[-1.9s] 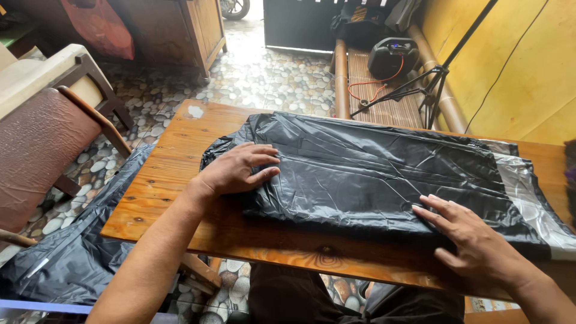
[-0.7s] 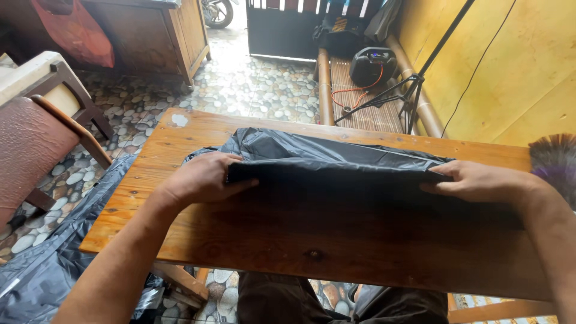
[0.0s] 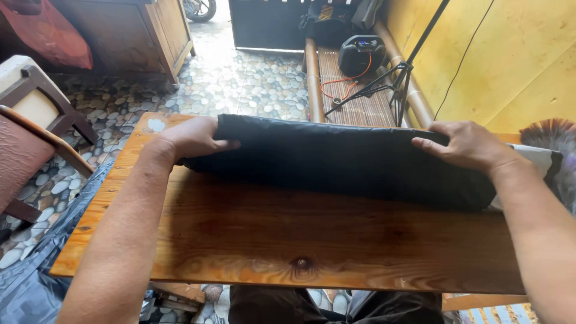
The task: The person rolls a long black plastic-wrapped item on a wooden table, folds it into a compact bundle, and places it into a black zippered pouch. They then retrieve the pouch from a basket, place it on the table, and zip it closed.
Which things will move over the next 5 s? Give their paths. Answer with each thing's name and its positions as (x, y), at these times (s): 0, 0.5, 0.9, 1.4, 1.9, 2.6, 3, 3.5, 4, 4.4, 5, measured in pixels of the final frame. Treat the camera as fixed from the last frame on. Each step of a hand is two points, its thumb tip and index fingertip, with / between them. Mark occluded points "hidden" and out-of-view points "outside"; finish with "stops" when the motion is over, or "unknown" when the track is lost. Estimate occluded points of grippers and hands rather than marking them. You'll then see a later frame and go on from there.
black plastic raincoat with silver band: (351, 162) (348, 162) (345, 164) (328, 167) (321, 169) (321, 172) (321, 172) (317, 166) (337, 171) (343, 169) (347, 174)
left hand: (239, 146)/(229, 143) (249, 154)/(222, 141) (283, 131)/(267, 130) (275, 136)/(277, 127) (295, 142)/(284, 140) (277, 137)/(279, 136) (279, 141)/(278, 141) (278, 141)/(277, 141) (283, 141)/(281, 141) stops
right hand: (415, 143)/(422, 134) (399, 142)/(410, 139) (395, 144)/(402, 148) (383, 145)/(397, 145) (386, 140)/(387, 138) (413, 141)/(409, 138) (426, 141)/(425, 129) (317, 163)/(320, 143) (365, 167)/(369, 147) (406, 162)/(408, 145) (435, 166)/(446, 151)

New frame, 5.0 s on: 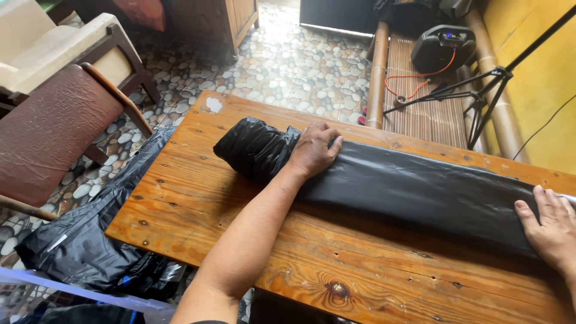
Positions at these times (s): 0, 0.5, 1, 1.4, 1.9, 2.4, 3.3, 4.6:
black plastic raincoat with silver band: (405, 191) (412, 190) (407, 188) (410, 190) (412, 191) (411, 188) (406, 184) (423, 188)
left hand: (342, 139)/(338, 140) (328, 154)/(319, 131) (327, 154)/(318, 133) (316, 149)/(311, 128) (283, 141)/(271, 126) (283, 145)/(271, 128) (231, 171)/(202, 170) (279, 181)/(270, 140)
right hand: (519, 205)/(538, 189) (517, 206)/(537, 189) (464, 164)/(472, 145) (310, 171)/(312, 143) (309, 170)/(311, 148) (306, 162)/(310, 149) (281, 160)/(289, 143) (294, 161)/(294, 139)

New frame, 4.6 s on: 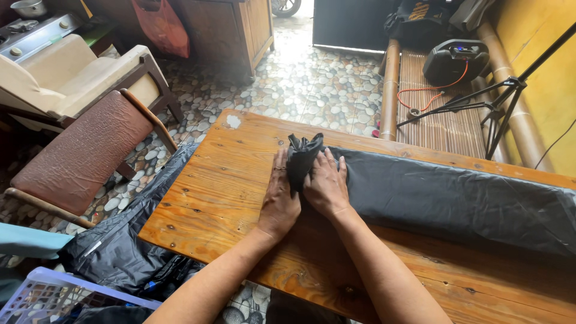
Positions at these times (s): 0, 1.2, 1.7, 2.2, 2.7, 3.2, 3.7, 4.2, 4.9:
black plastic raincoat with silver band: (432, 196) (444, 199) (443, 199) (456, 203) (463, 204) (471, 205) (478, 206) (481, 207) (496, 214)
left hand: (292, 191)/(284, 153) (327, 172)/(323, 153) (333, 180)/(329, 158) (322, 172)/(310, 143) (320, 170)/(305, 167) (336, 178)/(322, 162) (360, 180)/(339, 170) (356, 182)/(337, 166) (361, 199)/(374, 167)
right hand: (307, 173)/(306, 153) (332, 186)/(328, 163) (330, 160)/(335, 134) (321, 161)/(330, 146) (329, 158)/(337, 143) (347, 156)/(351, 138) (365, 156)/(365, 138) (360, 160)/(369, 142) (385, 144)/(395, 151)

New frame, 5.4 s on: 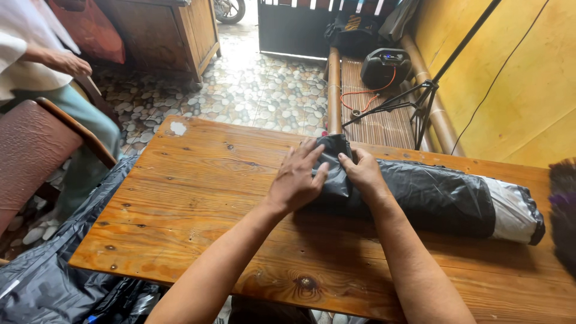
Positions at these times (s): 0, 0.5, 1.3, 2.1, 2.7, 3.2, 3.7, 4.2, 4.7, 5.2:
left hand: (330, 166)/(327, 146) (351, 166)/(344, 151) (341, 177)/(343, 155) (335, 159)/(327, 135) (325, 164)/(321, 149) (313, 147)/(299, 144) (311, 140)/(305, 148) (314, 141)/(301, 141) (341, 170)/(332, 163) (350, 179)/(341, 162)
right hand: (337, 154)/(338, 149) (349, 165)/(349, 148) (326, 154)/(332, 140) (343, 153)/(338, 142) (322, 165)/(331, 151) (326, 169)/(331, 155) (327, 168)/(333, 152) (327, 169)/(333, 154) (339, 171)/(341, 156) (350, 182)/(350, 166)

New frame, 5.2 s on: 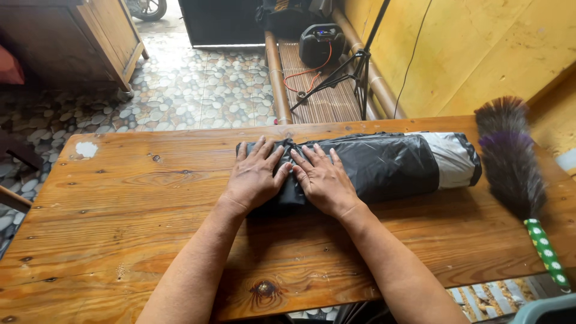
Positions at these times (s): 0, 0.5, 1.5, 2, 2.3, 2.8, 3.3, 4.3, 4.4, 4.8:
black plastic raincoat with silver band: (364, 169) (362, 170) (348, 172) (351, 170) (349, 169) (347, 168) (350, 165) (342, 164) stops
left hand: (292, 166)/(282, 150) (290, 166)/(285, 148) (311, 188)/(304, 163) (311, 187)/(306, 163) (328, 181)/(316, 155) (331, 188)/(311, 153) (332, 186)/(310, 153) (329, 184)/(306, 152) stops
right hand: (293, 169)/(291, 152) (308, 158)/(308, 141) (337, 153)/(339, 139) (348, 146)/(350, 141) (348, 145)/(351, 144) (346, 152)/(345, 139) (364, 149)/(368, 132) (420, 175)/(415, 179) (413, 172)/(410, 173) (374, 164)/(378, 164)

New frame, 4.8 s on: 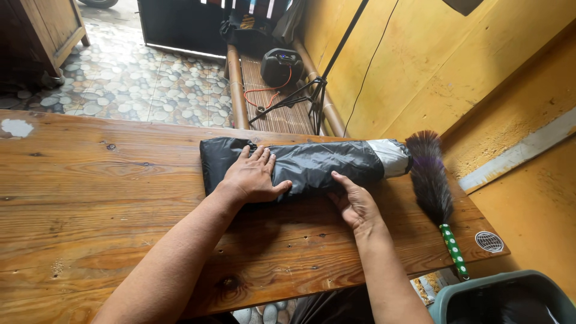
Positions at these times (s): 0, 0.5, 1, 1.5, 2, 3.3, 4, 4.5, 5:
black plastic raincoat with silver band: (308, 167) (311, 166) (279, 153) (267, 157) (262, 160) (255, 161) (259, 164) (258, 170) (260, 172)
left hand: (293, 183)/(274, 157) (293, 183)/(273, 155) (296, 181)/(270, 173) (297, 191)/(283, 164) (263, 199)/(244, 161) (214, 172)/(198, 141) (240, 186)/(214, 147) (239, 195)/(231, 154) (250, 208)/(239, 165)
right hand: (332, 172)/(334, 173) (323, 170)/(336, 170) (319, 186)/(318, 156) (298, 196)/(298, 153) (288, 196)/(289, 162) (234, 197)/(230, 173) (232, 197)/(234, 179) (237, 199)/(240, 189) (274, 166)/(268, 149)

